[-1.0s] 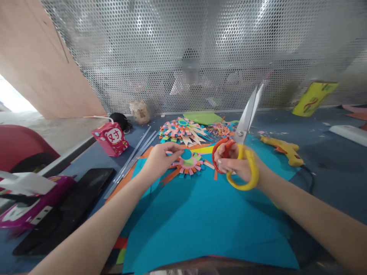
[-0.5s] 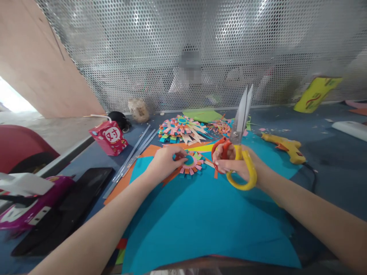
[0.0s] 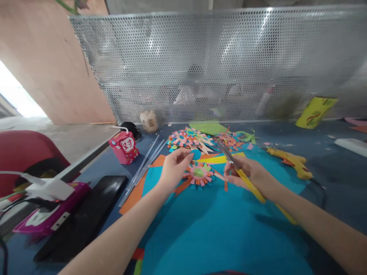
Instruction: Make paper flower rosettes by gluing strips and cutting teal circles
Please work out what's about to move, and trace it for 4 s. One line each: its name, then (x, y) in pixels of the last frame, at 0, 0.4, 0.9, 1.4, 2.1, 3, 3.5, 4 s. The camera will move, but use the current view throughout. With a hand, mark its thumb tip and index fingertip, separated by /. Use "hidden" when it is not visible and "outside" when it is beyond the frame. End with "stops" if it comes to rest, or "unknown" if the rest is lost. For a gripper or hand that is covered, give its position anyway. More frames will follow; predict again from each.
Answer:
yellow and red handled scissors: (236, 166) (229, 152) (218, 145) (218, 150) (219, 156) (219, 162) (220, 157) (225, 156)
small teal paper circle: (196, 154) (196, 150) (201, 156) hidden hidden hidden (204, 162) (205, 163)
left hand: (195, 154)/(194, 155) (194, 153)/(193, 148) (198, 157)/(199, 154) (204, 159)/(203, 160) (202, 169)/(208, 170) (209, 175)/(210, 178) (204, 164)/(202, 163) (204, 163)/(202, 167)
right hand: (224, 179)/(228, 171) (210, 163)/(219, 160) (199, 151)/(207, 154) (201, 166)/(210, 158) (205, 169)/(214, 162) (205, 172)/(218, 165) (203, 170)/(211, 162) (208, 168)/(215, 161)

